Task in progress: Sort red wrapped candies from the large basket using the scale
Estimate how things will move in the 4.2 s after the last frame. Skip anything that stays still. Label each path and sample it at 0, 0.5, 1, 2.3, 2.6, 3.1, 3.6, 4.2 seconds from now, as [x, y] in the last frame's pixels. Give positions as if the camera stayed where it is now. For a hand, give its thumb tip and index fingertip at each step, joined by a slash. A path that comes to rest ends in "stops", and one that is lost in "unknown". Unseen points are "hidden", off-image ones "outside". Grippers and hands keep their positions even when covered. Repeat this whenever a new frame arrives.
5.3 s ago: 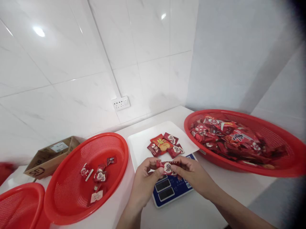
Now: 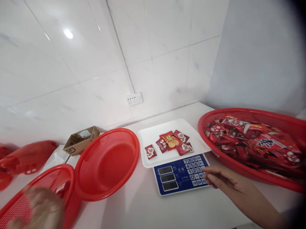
red candy with gold print: hidden hidden [127, 170] [176, 176] [171, 171] [174, 175] [174, 175] [174, 173]
right hand: [206, 175]/[200, 170] [195, 171]/[191, 170] [188, 174]/[184, 171] [181, 168]/[179, 169] [177, 176]/[171, 174] [181, 169]/[174, 163] [182, 175]/[179, 175] [184, 172]/[176, 163]

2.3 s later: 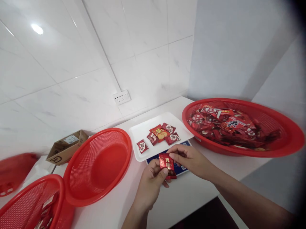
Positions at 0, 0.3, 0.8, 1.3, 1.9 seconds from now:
left hand: [168, 167]/[169, 166] [165, 164]/[163, 157] [159, 163]/[160, 165] [157, 164]/[158, 162] [161, 163]/[152, 153]
right hand: [170, 155]/[168, 157] [167, 163]/[162, 163] [170, 157]/[164, 153] [171, 162]/[169, 162] [173, 159]/[166, 152]

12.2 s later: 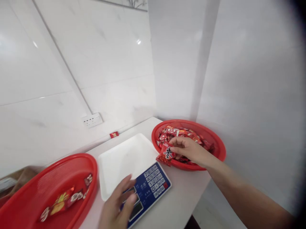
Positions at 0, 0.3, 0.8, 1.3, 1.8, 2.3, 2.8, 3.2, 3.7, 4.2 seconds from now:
red date packet with black character: [166, 154] [150, 173] [128, 166] [126, 164] stops
red candy packet with white flower: hidden hidden hidden [170, 130] [146, 161] [136, 167] [136, 170] [135, 176] stops
left hand: [137, 188]/[134, 172] [151, 177]/[151, 164] [130, 169]/[125, 161] [131, 172]/[125, 159] [142, 163]/[145, 159] [129, 167]/[134, 163] [132, 177]/[128, 178] [129, 175]/[124, 183] [131, 176]/[130, 175] [123, 171]/[126, 170]
right hand: [170, 147]/[170, 148] [149, 167]/[150, 168] [158, 154]/[153, 152] [174, 135]/[170, 126] [150, 168]/[142, 153] [135, 166]/[136, 168] [143, 168]/[137, 168] [136, 174]/[141, 175] [136, 177]/[138, 174] [144, 172]/[142, 179]

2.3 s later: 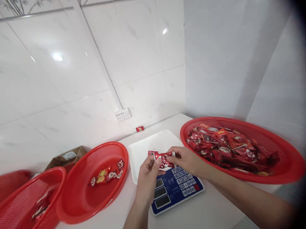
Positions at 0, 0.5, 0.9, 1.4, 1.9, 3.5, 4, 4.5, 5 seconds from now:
red candy packet with white flower: [165, 160] [166, 163] [164, 169] [164, 168] [164, 166] [167, 148] stops
left hand: [160, 158]/[164, 155] [162, 168]/[158, 168] [160, 166]/[154, 172] [161, 167]/[160, 166] [154, 161]/[156, 161] unknown
right hand: [165, 158]/[166, 160] [174, 162]/[167, 161] [167, 167]/[171, 169] [166, 169]/[167, 167] [175, 166]/[172, 173] [223, 140]/[212, 133] [223, 130]/[221, 132] [207, 131]/[203, 124] [208, 136]/[203, 130]

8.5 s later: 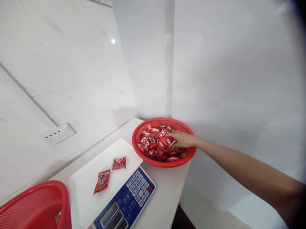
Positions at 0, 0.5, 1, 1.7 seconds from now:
small red wrapped candy: hidden hidden [156, 143] [109, 199]
right hand: [173, 146]/[165, 137] [163, 135]/[159, 134] [156, 142]/[158, 145] [113, 194]/[117, 199]

